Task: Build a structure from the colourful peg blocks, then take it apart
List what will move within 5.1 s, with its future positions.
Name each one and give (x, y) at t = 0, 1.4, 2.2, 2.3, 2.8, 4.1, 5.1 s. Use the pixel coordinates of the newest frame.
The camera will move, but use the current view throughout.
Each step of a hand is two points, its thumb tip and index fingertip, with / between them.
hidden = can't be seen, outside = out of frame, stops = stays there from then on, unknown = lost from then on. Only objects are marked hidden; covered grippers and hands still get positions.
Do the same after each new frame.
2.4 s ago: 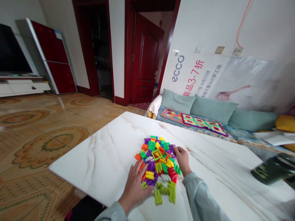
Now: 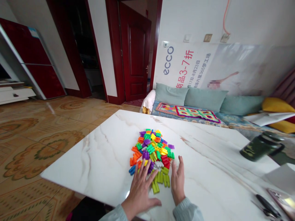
green three-peg block: hidden (152, 145) (178, 153) (176, 151) (173, 139) stops
left hand: (158, 201)/(156, 167) (150, 175)/(143, 154) (147, 171)/(144, 154) (147, 171)/(144, 154) (146, 172)/(144, 154) (143, 165)/(142, 154) (145, 162)/(144, 154)
right hand: (174, 162)/(179, 156) (156, 146)/(151, 143) (178, 151)/(178, 152) (177, 150)/(177, 150) (175, 140)/(174, 138) (164, 149)/(164, 146) (164, 161)/(164, 157)

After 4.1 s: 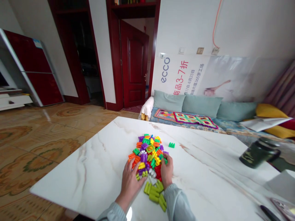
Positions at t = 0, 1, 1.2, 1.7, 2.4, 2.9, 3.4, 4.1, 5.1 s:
green three-peg block: hidden (160, 166) (160, 166) (160, 166) (160, 166) (160, 166) (160, 166) (173, 149) (171, 146)
left hand: (142, 175)/(140, 162) (144, 172)/(142, 162) (144, 171)/(143, 162) (143, 171)/(142, 162) (143, 171)/(143, 162) (140, 171)/(141, 160) (146, 175)/(147, 162) (149, 173)/(149, 156) (149, 173)/(149, 156)
right hand: (163, 157)/(163, 154) (164, 170)/(164, 165) (164, 170)/(164, 165) (179, 191)/(179, 176) (179, 192)/(180, 177) (168, 169)/(166, 166) (161, 163)/(162, 159) (175, 147)/(176, 147) (174, 144)/(175, 144)

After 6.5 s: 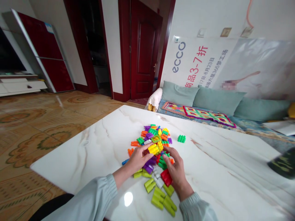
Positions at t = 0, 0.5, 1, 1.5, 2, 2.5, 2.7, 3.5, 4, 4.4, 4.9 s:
green three-peg block: hidden hidden hidden (168, 160) (168, 160) (168, 160) (168, 160) (168, 160) (168, 160) (169, 161) (173, 154)
yellow peg block: (153, 149) (160, 154) (151, 155) (151, 155) (151, 155) (151, 155) (151, 155) (151, 155) (151, 157) (151, 155) hidden
purple peg block: (148, 136) (148, 136) (150, 136) (151, 131) (169, 149) (178, 146) (170, 147) (170, 151) stops
left hand: (153, 154)/(154, 144) (157, 159)/(158, 155) (151, 142)/(154, 132) (153, 133)/(152, 129) (170, 150)/(166, 147) (160, 142)/(159, 144) (155, 136)/(154, 138) (147, 161)/(148, 154) (148, 161)/(149, 155) (153, 149)/(156, 148) (161, 158)/(163, 156)
right hand: (164, 155)/(163, 149) (162, 158)/(162, 153) (164, 153)/(163, 151) (171, 149)/(169, 149) (164, 154)/(164, 151) (174, 151)/(173, 150) (169, 152)/(170, 145) (174, 149)/(172, 148) (174, 149)/(172, 148) (166, 163)/(170, 161) (173, 155)/(174, 153)

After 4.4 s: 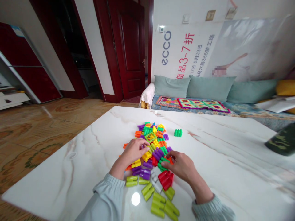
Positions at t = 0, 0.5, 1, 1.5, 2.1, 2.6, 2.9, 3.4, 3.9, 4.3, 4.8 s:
green three-peg block: (165, 161) (168, 153) (181, 140) (178, 137) stops
green three-peg block: hidden hidden hidden hidden hidden (161, 140) (161, 140) (162, 138) (184, 145) (180, 141) (177, 140)
left hand: (148, 149)/(151, 148) (157, 158)/(160, 155) (157, 158)/(159, 156) (157, 157)/(160, 156) (148, 143)/(151, 144) (152, 156)/(154, 146) (148, 150)/(150, 145) (149, 146)/(152, 145) stops
right hand: (164, 163)/(167, 160) (169, 154)/(171, 151) (183, 138)/(183, 139) (181, 136)/(182, 136) (165, 149)/(165, 148) (170, 149)/(169, 147) (169, 150)/(165, 142) (164, 139)/(163, 137) (189, 145)/(188, 141) (183, 143)/(183, 140) (179, 140)/(183, 138)

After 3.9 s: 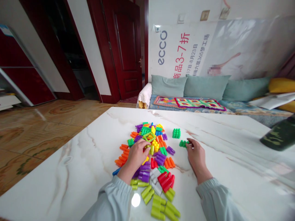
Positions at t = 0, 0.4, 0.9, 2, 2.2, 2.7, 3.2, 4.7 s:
green three-peg block: (183, 144) (179, 141) (176, 139) stops
green three-peg block: hidden hidden hidden hidden (145, 131) (145, 131) (145, 131) (149, 143)
left hand: (148, 147)/(151, 146) (148, 147)/(151, 145) (148, 148)/(152, 146) (149, 149)/(152, 145) (148, 146)/(150, 140) (155, 145)/(154, 141) (154, 143)/(156, 146) (155, 147)/(152, 140)
right hand: (188, 144)/(186, 140) (182, 142)/(182, 139) (178, 140)/(182, 137) (173, 139)/(181, 134) (167, 145)/(169, 139) (161, 153)/(159, 141) (161, 151)/(161, 151) (160, 152)/(159, 147)

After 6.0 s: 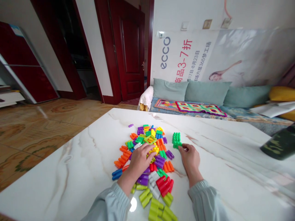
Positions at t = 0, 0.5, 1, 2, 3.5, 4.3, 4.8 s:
green three-peg block: hidden hidden (141, 141) (153, 149) (176, 147) (176, 147) (179, 145)
white peg block: (137, 146) (137, 146) (137, 146) hidden hidden (140, 157) (145, 145)
left hand: (154, 151)/(156, 146) (150, 149)/(154, 149) (138, 145)/(144, 134) (152, 151)/(154, 146) (150, 146)/(151, 146) (140, 161)/(144, 155) (147, 146)/(146, 142)
right hand: (180, 144)/(181, 146) (180, 144)/(181, 144) (167, 147)/(167, 148) (158, 154)/(159, 146) (180, 143)/(180, 144) (173, 146)/(172, 145) (167, 148)/(166, 147)

